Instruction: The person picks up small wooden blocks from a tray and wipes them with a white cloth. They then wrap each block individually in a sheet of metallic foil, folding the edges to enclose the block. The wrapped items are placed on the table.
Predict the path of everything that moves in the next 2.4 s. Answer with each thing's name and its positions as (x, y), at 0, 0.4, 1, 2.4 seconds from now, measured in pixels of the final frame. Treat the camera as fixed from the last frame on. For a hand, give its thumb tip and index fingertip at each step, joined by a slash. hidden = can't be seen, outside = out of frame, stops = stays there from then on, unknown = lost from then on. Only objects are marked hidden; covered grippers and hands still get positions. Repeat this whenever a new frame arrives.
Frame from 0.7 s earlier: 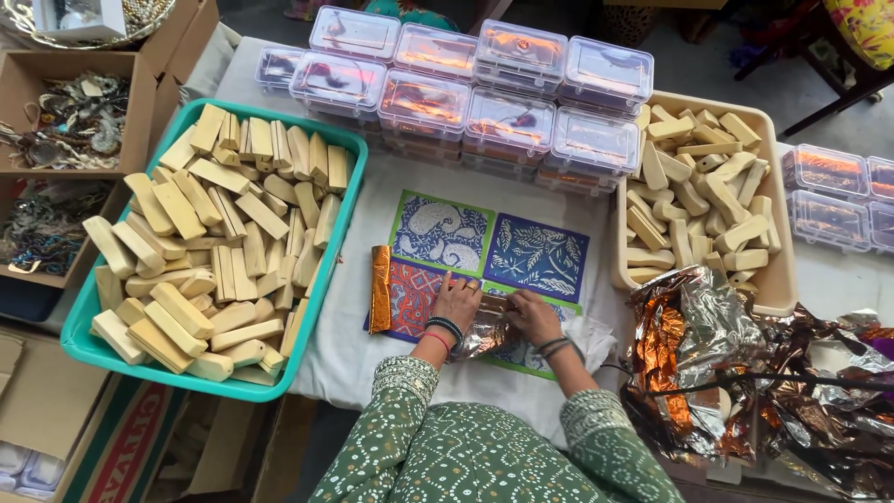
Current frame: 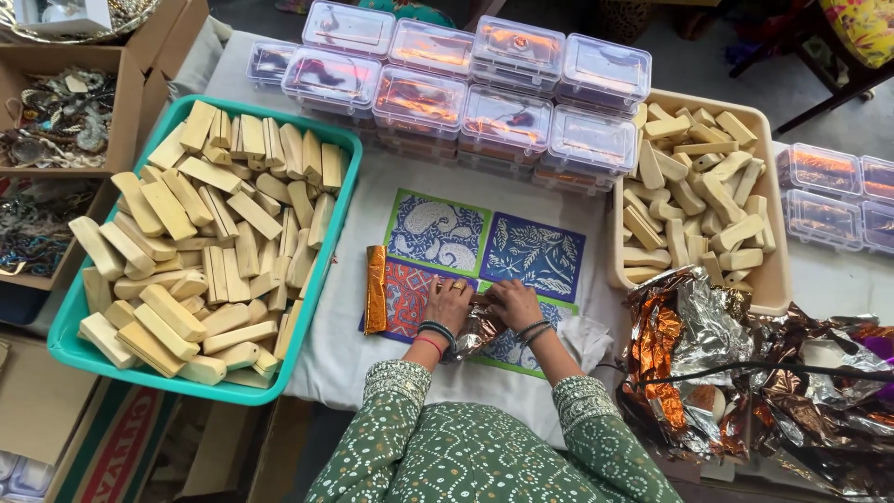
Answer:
left hand: (469, 305)/(470, 290) (468, 310)/(464, 288) (467, 312)/(458, 274) (472, 339)/(471, 323)

